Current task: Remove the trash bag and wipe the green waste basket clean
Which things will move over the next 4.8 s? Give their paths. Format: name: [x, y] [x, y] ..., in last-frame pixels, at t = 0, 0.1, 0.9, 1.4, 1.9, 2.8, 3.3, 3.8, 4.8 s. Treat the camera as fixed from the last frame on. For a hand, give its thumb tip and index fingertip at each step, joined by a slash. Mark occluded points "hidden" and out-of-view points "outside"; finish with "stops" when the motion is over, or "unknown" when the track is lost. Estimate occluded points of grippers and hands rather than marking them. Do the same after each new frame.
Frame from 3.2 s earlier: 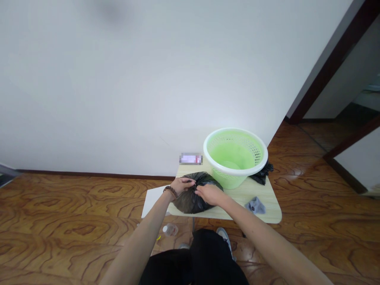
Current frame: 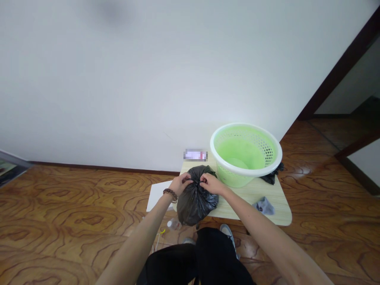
filled black trash bag: [197, 198] [197, 198] [197, 197] [197, 197] [198, 199] [198, 198] [198, 196] [198, 191] [194, 190]
left hand: [192, 181]/[190, 181] [192, 181]/[190, 181] [193, 180]/[190, 180] [191, 179]/[190, 182] [192, 182]/[192, 180] [194, 184]/[192, 189] [191, 183]/[189, 187] [199, 204]/[184, 188] [173, 203]/[177, 189]
right hand: [202, 185]/[202, 183] [203, 182]/[203, 182] [203, 180]/[203, 180] [201, 174]/[202, 178] [201, 179]/[202, 177] [199, 181]/[203, 190] [205, 178]/[206, 185] [210, 192]/[203, 175] [203, 209]/[202, 190]

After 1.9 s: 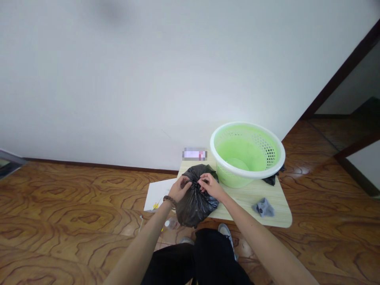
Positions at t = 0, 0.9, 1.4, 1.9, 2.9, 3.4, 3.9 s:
filled black trash bag: [196, 199] [196, 197] [196, 196] [197, 191] [192, 189] [198, 189] [185, 187]
left hand: [191, 183]/[190, 181] [192, 185]/[190, 190] [190, 184]/[187, 188] [197, 206]/[182, 189] [171, 204]/[174, 190] [191, 189]/[192, 178] [234, 159]/[220, 146]
right hand: [200, 181]/[201, 178] [198, 182]/[202, 192] [204, 179]/[205, 187] [209, 194]/[202, 175] [201, 212]/[200, 191] [235, 208]/[237, 191] [298, 165]/[305, 157]

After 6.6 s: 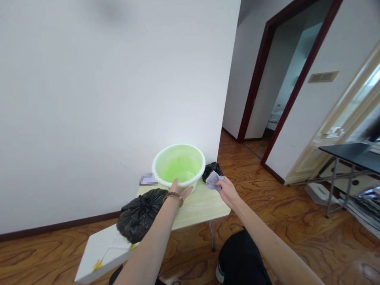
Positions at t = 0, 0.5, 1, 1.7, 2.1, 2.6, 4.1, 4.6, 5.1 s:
green waste basket: [179, 168] [192, 176] [178, 209] [177, 257] [178, 262] outside outside outside outside
small gray cloth: [213, 180] [217, 186] [213, 224] outside outside outside outside outside outside
left hand: [182, 180]/[181, 182] [198, 209]/[193, 202] outside/[183, 272] outside unknown
right hand: [217, 182]/[219, 180] [227, 185]/[222, 179] [223, 256]/[217, 244] outside outside unknown

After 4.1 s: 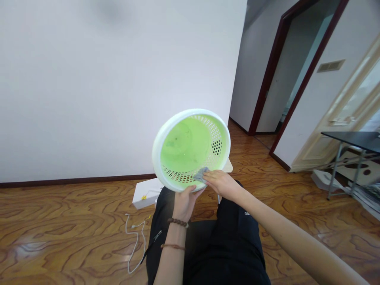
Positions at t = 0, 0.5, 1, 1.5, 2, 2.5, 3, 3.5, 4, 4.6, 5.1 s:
green waste basket: [191, 150] [192, 153] [185, 154] [190, 149] [188, 150] [189, 151] [196, 152] [188, 155] [186, 153] [184, 153] [182, 152]
small gray cloth: [201, 174] [204, 175] [210, 168] [202, 174] [202, 173] [202, 173] [217, 169] [216, 171] [201, 176] [203, 177] [200, 179]
left hand: [196, 185]/[188, 170] [196, 190]/[189, 175] [193, 188]/[185, 176] [197, 188]/[191, 174] [200, 184]/[192, 173] [198, 184]/[191, 174] [191, 185]/[186, 175] [190, 189]/[185, 182] [187, 187]/[183, 180] [186, 189]/[181, 180] [184, 190]/[180, 183]
right hand: [209, 180]/[204, 176] [207, 181]/[205, 178] [213, 178]/[207, 174] [204, 184]/[201, 182] [208, 188]/[203, 175] [205, 173]/[214, 166] [218, 171]/[226, 162] [217, 174]/[217, 174] [200, 177]/[204, 174] [205, 177]/[207, 174] [203, 180]/[206, 175]

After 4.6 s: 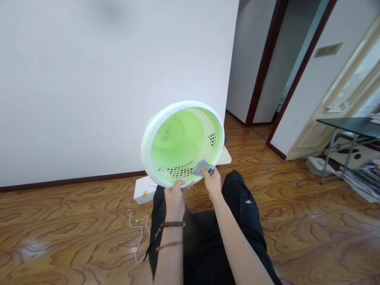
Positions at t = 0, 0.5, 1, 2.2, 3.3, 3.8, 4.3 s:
green waste basket: [182, 144] [180, 143] [187, 139] [196, 131] [192, 130] [193, 131] [191, 134]
small gray cloth: [203, 168] [199, 170] [208, 162] [208, 146] hidden [207, 144] [206, 144]
left hand: [186, 180]/[181, 172] [184, 181]/[180, 175] [187, 173]/[182, 167] [195, 148]/[192, 144] [192, 147]/[189, 144] [192, 148]/[189, 146] [190, 149]/[187, 147]
right hand: [205, 168]/[207, 165] [203, 170]/[206, 165] [208, 163]/[208, 162] [209, 145]/[208, 145] unknown

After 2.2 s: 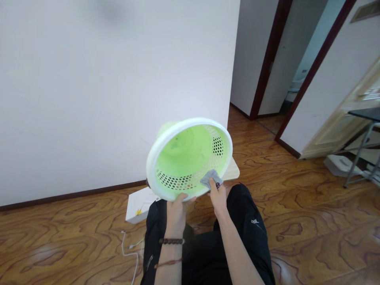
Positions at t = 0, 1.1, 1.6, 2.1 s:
green waste basket: [189, 159] [182, 161] [182, 162] [179, 166]
left hand: [188, 193]/[183, 184] [182, 197]/[177, 188] [182, 198]/[177, 190] [178, 199]/[173, 192]

